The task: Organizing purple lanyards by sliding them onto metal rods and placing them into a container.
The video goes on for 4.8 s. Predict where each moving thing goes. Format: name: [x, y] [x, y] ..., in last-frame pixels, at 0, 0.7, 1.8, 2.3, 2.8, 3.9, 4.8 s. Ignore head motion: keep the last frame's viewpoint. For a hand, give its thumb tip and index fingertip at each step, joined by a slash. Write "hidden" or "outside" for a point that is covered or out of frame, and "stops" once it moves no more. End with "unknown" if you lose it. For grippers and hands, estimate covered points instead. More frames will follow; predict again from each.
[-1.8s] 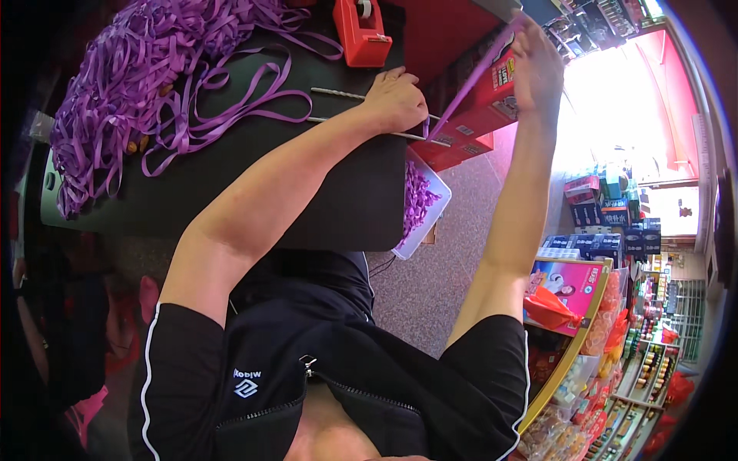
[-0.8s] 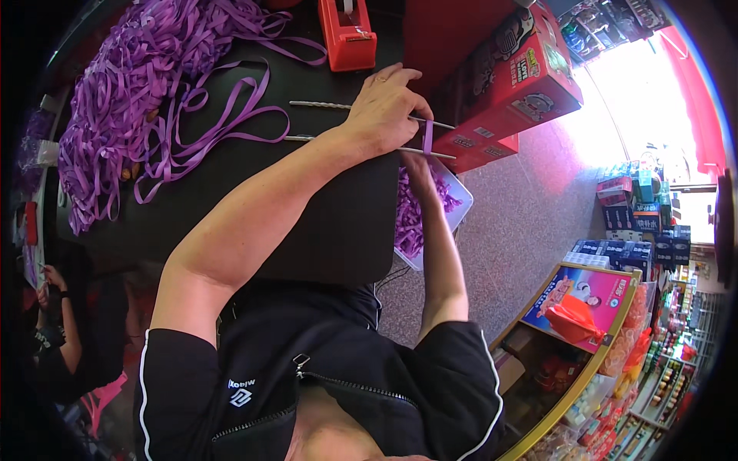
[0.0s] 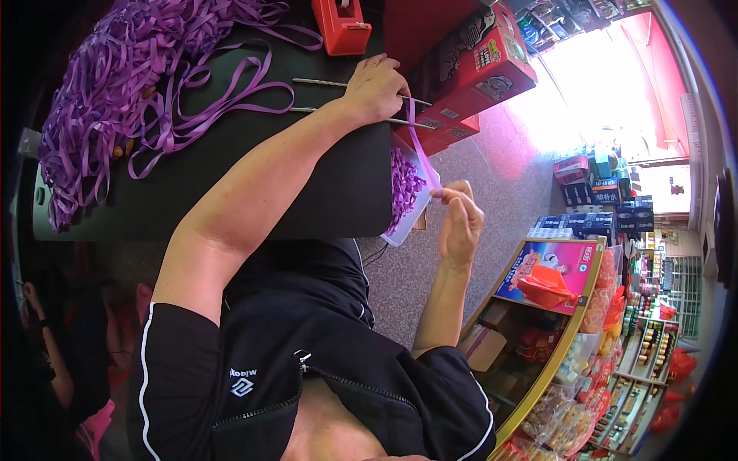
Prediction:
purple lanyard: [420, 150] [414, 94] [408, 104] [408, 103] [408, 114] stops
left hand: [392, 97]/[404, 94] [393, 99]/[404, 94] [389, 96]/[412, 86] [389, 95]/[411, 91] [390, 96]/[409, 93] [421, 82]/[422, 109] [397, 70]/[414, 83]
right hand: [452, 200]/[436, 192] [434, 62]/[415, 62] [421, 77]/[407, 79] [421, 69]/[407, 73] [414, 136]/[398, 137] [443, 118]/[412, 131] [413, 36]/[403, 34]

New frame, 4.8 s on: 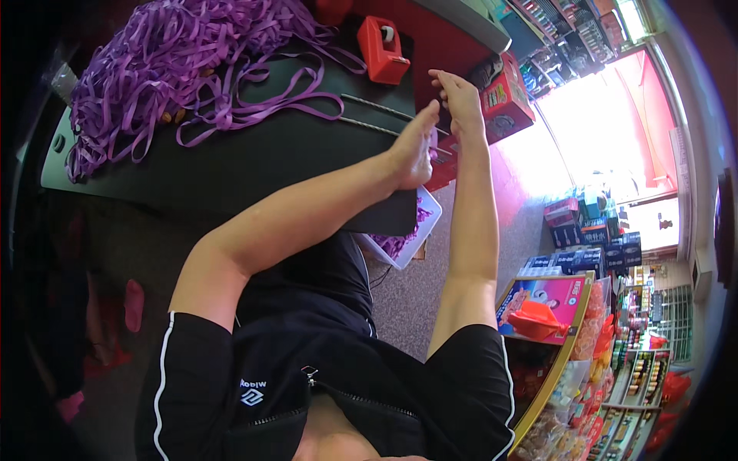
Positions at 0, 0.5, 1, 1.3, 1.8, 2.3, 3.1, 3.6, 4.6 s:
purple lanyard: [434, 143] hidden hidden hidden hidden hidden [431, 154] [434, 155] [447, 160]
piece of clear tape: hidden hidden [405, 58] [402, 61] [409, 64] [403, 60] [455, 135] [457, 139] [459, 151]
left hand: [432, 101]/[437, 115] [440, 106]/[462, 126] [437, 101]/[457, 119] [439, 106]/[460, 117] [435, 103]/[462, 124] [429, 96]/[462, 122] [452, 131]/[455, 131] [453, 133]/[455, 134] [460, 142]/[459, 141]
right hand: [440, 76]/[432, 73] [406, 43]/[405, 54] [416, 53]/[415, 65] [412, 60]/[412, 72] [408, 66]/[405, 78] [403, 68]/[403, 69] [466, 133]/[461, 142] [467, 140]/[457, 146] [474, 163]/[459, 151]

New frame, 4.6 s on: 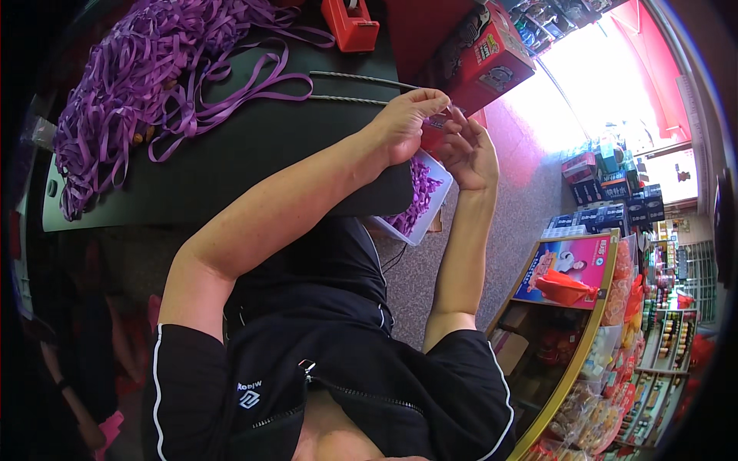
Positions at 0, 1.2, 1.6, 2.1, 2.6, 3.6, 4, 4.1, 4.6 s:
purple lanyard: [437, 120] [423, 117] [421, 103] stops
piece of clear tape: [451, 108] [455, 95] [425, 94] hidden hidden hidden hidden hidden hidden
left hand: [448, 97]/[448, 97] [434, 79]/[439, 84] [406, 63]/[431, 77] stops
right hand: [473, 120]/[453, 109] [457, 104]/[452, 102] [428, 97]/[425, 100] [421, 97]/[430, 104] [414, 101]/[427, 104] [431, 110]/[417, 105] [430, 108]/[412, 100] [431, 106]/[414, 101] [438, 103]/[419, 103]

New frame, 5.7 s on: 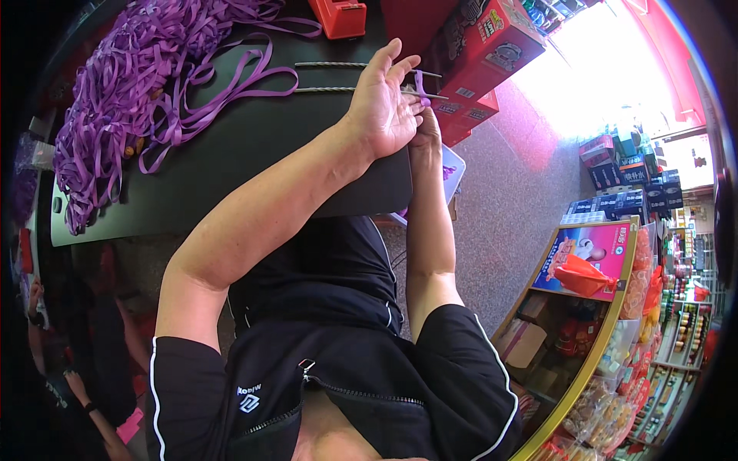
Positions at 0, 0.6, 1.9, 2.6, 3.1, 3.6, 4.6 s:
right hand: [416, 93]/[406, 90] [444, 110]/[433, 109] [429, 83]/[434, 89] [435, 91]/[434, 95] [426, 83]/[421, 91] [419, 67]/[415, 69] [424, 100]/[421, 106]

